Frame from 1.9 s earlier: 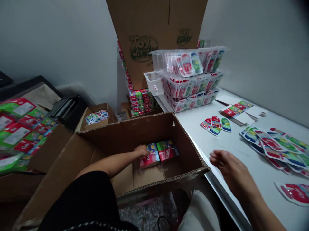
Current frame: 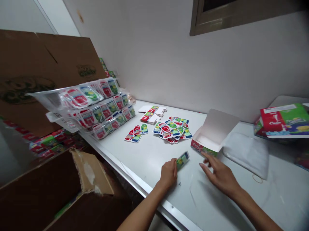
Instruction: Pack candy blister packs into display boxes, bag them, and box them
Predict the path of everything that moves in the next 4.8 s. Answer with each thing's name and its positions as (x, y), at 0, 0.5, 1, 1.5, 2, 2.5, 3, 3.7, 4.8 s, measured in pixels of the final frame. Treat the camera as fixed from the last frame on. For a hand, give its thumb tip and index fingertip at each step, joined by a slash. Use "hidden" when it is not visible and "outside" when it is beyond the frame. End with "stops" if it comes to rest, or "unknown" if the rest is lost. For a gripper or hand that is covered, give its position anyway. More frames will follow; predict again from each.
bunch of red and green candy blister packs: (181, 161) (174, 171) (154, 175) (146, 170) (147, 173) (149, 168) (166, 178) (169, 182) (169, 178)
left hand: (177, 163)/(180, 161) (171, 174)/(170, 174) (152, 173)/(152, 172) (137, 166)/(141, 167) (140, 171)/(140, 171) (142, 169)/(144, 168) (162, 181)/(158, 171) (163, 180)/(166, 180) (164, 177)/(163, 175)
right hand: (202, 164)/(201, 152) (177, 162)/(179, 166) (149, 144)/(149, 144) (144, 141)/(145, 143) (131, 145)/(133, 139) (147, 158)/(151, 163) (168, 186)/(166, 182) (169, 133)/(168, 135) (169, 164)/(172, 170)

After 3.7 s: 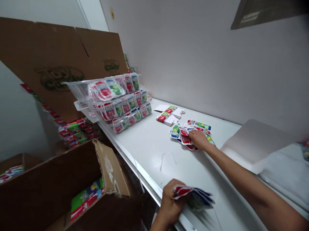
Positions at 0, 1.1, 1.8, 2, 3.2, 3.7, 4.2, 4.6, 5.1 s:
bunch of red and green candy blister packs: (193, 196) (193, 193) (196, 194) (195, 191) (195, 192) (196, 191) stops
left hand: (190, 194)/(191, 195) (190, 190)/(188, 188) (191, 192)/(188, 187) (189, 192)/(182, 174) (190, 193)/(186, 183) (190, 193)/(177, 167) (192, 194)/(189, 184) (189, 191)/(186, 174) (192, 194)/(189, 188)
right hand: (192, 139)/(189, 139) (197, 177)/(198, 183) (200, 171)/(195, 172) (192, 160)/(190, 167) (186, 141)/(183, 141) (195, 149)/(194, 149) (196, 165)/(196, 165) (194, 136)/(195, 134) (199, 131)/(200, 131)

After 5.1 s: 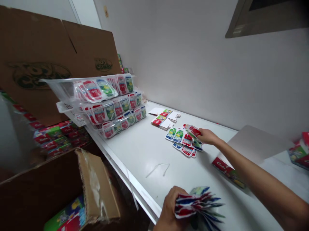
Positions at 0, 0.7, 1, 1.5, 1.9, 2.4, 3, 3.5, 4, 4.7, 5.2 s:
bunch of red and green candy blister packs: (199, 207) (200, 209) (201, 210) (202, 209) (203, 209) (206, 209) (205, 209) (209, 213) (206, 210) (207, 209) (204, 205)
left hand: (194, 212)/(190, 203) (194, 218)/(184, 192) (197, 226)/(193, 204) (196, 221)/(194, 204) (198, 222)/(194, 203) (196, 217)/(180, 179) (196, 217)/(190, 198) (200, 222)/(193, 206) (197, 220)/(192, 198) (198, 219)/(195, 198) (193, 208)/(193, 196)
right hand: (197, 137)/(197, 136) (202, 196)/(197, 196) (195, 167)/(188, 164) (188, 150)/(186, 145) (196, 155)/(193, 158) (195, 171)/(193, 179) (194, 166)/(188, 167) (183, 148)/(183, 143) (201, 181)/(197, 189) (202, 184)/(205, 188) (183, 142)/(182, 141)

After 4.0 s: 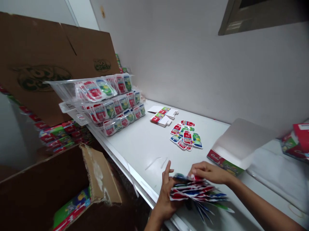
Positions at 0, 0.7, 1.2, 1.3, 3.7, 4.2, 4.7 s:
bunch of red and green candy blister packs: (197, 193) (198, 192) (195, 189) (195, 188) (194, 180) (197, 187) (196, 184)
left hand: (189, 201)/(185, 184) (190, 200)/(188, 183) (185, 192)/(186, 182) (187, 197)/(187, 184) (193, 203)/(175, 162) (194, 208)/(176, 165) (194, 200)/(183, 169)
right hand: (193, 169)/(190, 176) (194, 171)/(197, 175) (179, 137)/(179, 136) (182, 140)/(181, 141) (202, 203)/(198, 170) unknown

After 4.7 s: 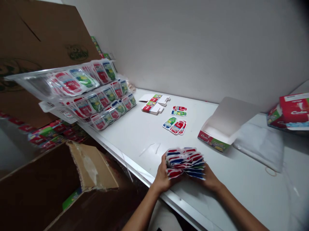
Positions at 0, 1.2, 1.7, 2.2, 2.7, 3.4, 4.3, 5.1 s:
red and green display box with white-lined lid: (217, 137) (217, 137) (217, 137) (217, 137) (195, 151) (191, 150) (196, 170) (205, 185)
bunch of red and green candy blister packs: (185, 164) (208, 208) (215, 177) (199, 143) (195, 141) (191, 144) (196, 168) (205, 181)
left hand: (182, 177)/(172, 152) (197, 224)/(180, 179) (215, 202)/(191, 164) (201, 141)/(186, 133) (194, 149)/(181, 135) (177, 134)/(174, 128) (180, 142)/(185, 142) (183, 176)/(184, 164)
right hand: (188, 176)/(186, 164) (213, 213)/(208, 180) (220, 190)/(217, 165) (200, 144)/(210, 137) (194, 149)/(203, 136) (188, 148)/(190, 135) (197, 174)/(189, 156) (200, 199)/(188, 172)

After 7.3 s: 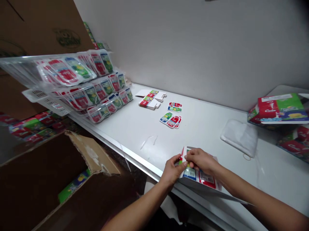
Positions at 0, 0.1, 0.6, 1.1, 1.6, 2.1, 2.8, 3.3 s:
bunch of red and green candy blister packs: (199, 172) (198, 172) (199, 175) (200, 173) (199, 169) (199, 166) (203, 159) (203, 170)
left hand: (189, 162)/(187, 155) (189, 162)/(187, 155) (193, 168)/(189, 155) (191, 169)/(186, 153) (189, 162)/(187, 154) (188, 162)/(183, 156) (178, 169)/(191, 164) (181, 176)/(193, 163)
right hand: (184, 157)/(188, 161) (184, 157)/(187, 161) (183, 160)/(188, 165) (184, 153)/(186, 162) (186, 153)/(184, 148) (211, 168)/(215, 170) (222, 167)/(215, 157) (229, 185)/(224, 184)

